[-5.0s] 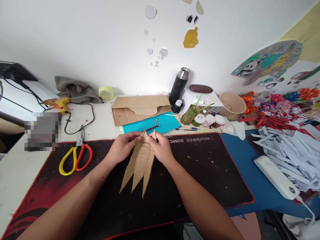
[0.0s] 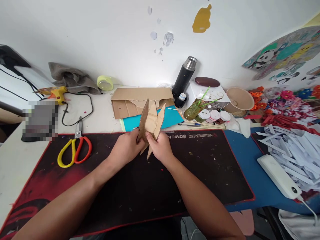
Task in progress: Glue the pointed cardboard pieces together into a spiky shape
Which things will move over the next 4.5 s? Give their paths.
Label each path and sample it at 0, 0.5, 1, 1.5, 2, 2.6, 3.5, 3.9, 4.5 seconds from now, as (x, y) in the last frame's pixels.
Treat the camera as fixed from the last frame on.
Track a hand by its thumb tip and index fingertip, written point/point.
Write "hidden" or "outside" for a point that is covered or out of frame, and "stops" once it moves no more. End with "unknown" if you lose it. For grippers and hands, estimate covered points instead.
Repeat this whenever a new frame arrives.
spiky brown cardboard cutout: (150, 129) (148, 130) (149, 130) (147, 131) (146, 130) (142, 134) (143, 133) (151, 129) (149, 130)
left hand: (143, 138)/(139, 141) (142, 140)/(138, 145) (142, 136)/(136, 143) (142, 134)/(136, 141) (140, 131)/(134, 138) (135, 128)/(129, 133) (136, 130)/(133, 132) (142, 139)/(139, 141) (142, 140)/(140, 141)
right hand: (146, 132)/(144, 132) (145, 134)/(143, 134) (145, 133)/(143, 133) (144, 134)/(142, 134) (142, 136)/(140, 134) (138, 140)/(138, 138) (140, 138)/(137, 136) (147, 133)/(145, 135) (145, 135)/(144, 138)

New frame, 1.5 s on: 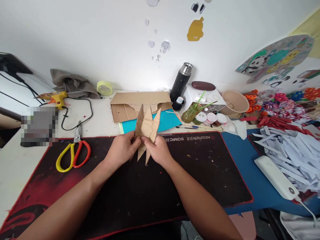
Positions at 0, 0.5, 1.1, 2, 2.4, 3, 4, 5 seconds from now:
left hand: (141, 137)/(135, 144) (139, 134)/(133, 141) (134, 131)/(129, 136) (135, 133)/(132, 135) (141, 142)/(138, 144) (141, 143)/(139, 143) (140, 142)/(143, 129) (136, 137)/(135, 135)
right hand: (143, 137)/(141, 137) (141, 139)/(140, 137) (137, 142)/(137, 140) (139, 141)/(136, 139) (146, 136)/(144, 138) (144, 137)/(143, 141) (142, 139)/(139, 137) (139, 142)/(137, 142)

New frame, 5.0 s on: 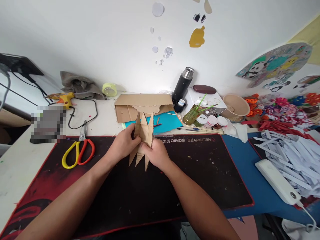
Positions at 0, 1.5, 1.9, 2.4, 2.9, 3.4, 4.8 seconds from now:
spiky brown cardboard cutout: (143, 138) (147, 137) (146, 137) (149, 135) (149, 137) (152, 133) (146, 133)
left hand: (137, 137)/(137, 135) (143, 131)/(139, 134) (143, 144)/(145, 129) (145, 131)/(140, 137) (144, 132)/(144, 132) (142, 142)/(144, 141) (142, 134)/(140, 135)
right hand: (140, 142)/(138, 142) (143, 142)/(142, 143) (144, 141)/(142, 140) (145, 139)/(143, 140) (145, 140)/(144, 140) (146, 137)/(144, 137) (152, 133)/(150, 134)

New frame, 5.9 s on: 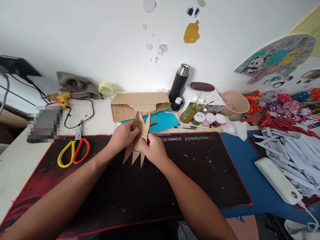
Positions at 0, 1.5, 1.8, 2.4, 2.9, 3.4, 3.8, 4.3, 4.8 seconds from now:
spiky brown cardboard cutout: (139, 138) (140, 138) (141, 138) (139, 138) (139, 139) (143, 136) (142, 135) (136, 127) (123, 119)
left hand: (137, 128)/(134, 130) (138, 129)/(137, 131) (136, 140)/(141, 126) (134, 140)/(134, 140) (138, 123)/(132, 132) (139, 143)/(141, 128) (138, 148)/(136, 124) (139, 127)/(138, 127) (131, 119)/(129, 117)
right hand: (141, 140)/(142, 142) (143, 139)/(142, 141) (143, 138)/(144, 139) (142, 138)/(141, 138) (141, 139)/(141, 139) (144, 136)/(144, 138) (145, 136)/(144, 137) (144, 132)/(143, 134) (147, 129)/(145, 136)

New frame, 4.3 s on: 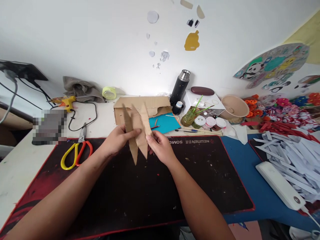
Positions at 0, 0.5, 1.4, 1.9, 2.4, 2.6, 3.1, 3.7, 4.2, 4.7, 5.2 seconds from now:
spiky brown cardboard cutout: (138, 130) (126, 122) (129, 124) (136, 126) (140, 127) (141, 129) (141, 129) (140, 128) (140, 127) (140, 130) (137, 130)
left hand: (142, 130)/(140, 130) (134, 123)/(132, 120) (139, 127)/(136, 123) (127, 122)/(123, 124) (131, 126)/(129, 124) (130, 128)/(129, 124) (131, 128)/(131, 125) (130, 126)/(129, 129) (128, 124)/(128, 129) (113, 116)/(122, 114) (127, 126)/(124, 124)
right hand: (146, 135)/(145, 137) (149, 132)/(147, 139) (150, 132)/(148, 137) (154, 130)/(153, 135) (155, 130)/(153, 130) (154, 131)/(153, 130) stops

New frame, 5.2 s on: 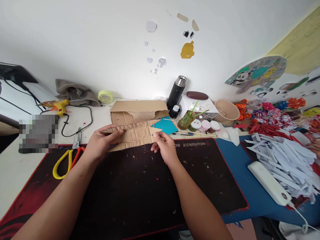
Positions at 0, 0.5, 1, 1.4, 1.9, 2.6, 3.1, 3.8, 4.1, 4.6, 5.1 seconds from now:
spiky brown cardboard cutout: (136, 135) (140, 146) (140, 157) (139, 157) (138, 159) (140, 160) (141, 164) (140, 151) (142, 150) (146, 147) (147, 147)
left hand: (125, 130)/(122, 128) (129, 143)/(133, 137) (146, 143)/(142, 143) (148, 139)/(146, 139) (147, 139)/(145, 140) (147, 138)/(140, 142) (148, 140)/(145, 140) (138, 137)/(136, 141) (143, 139)/(141, 139) (141, 136)/(147, 138) (145, 138)/(149, 138)
right hand: (154, 133)/(152, 136) (152, 136)/(150, 139) (148, 140)/(148, 141) (148, 140)/(148, 140) (147, 142)/(147, 142) (146, 142)/(145, 143) (148, 139)/(150, 144) (143, 142)/(143, 145) (145, 142)/(145, 143) (150, 137)/(149, 138) (151, 138)/(150, 141)

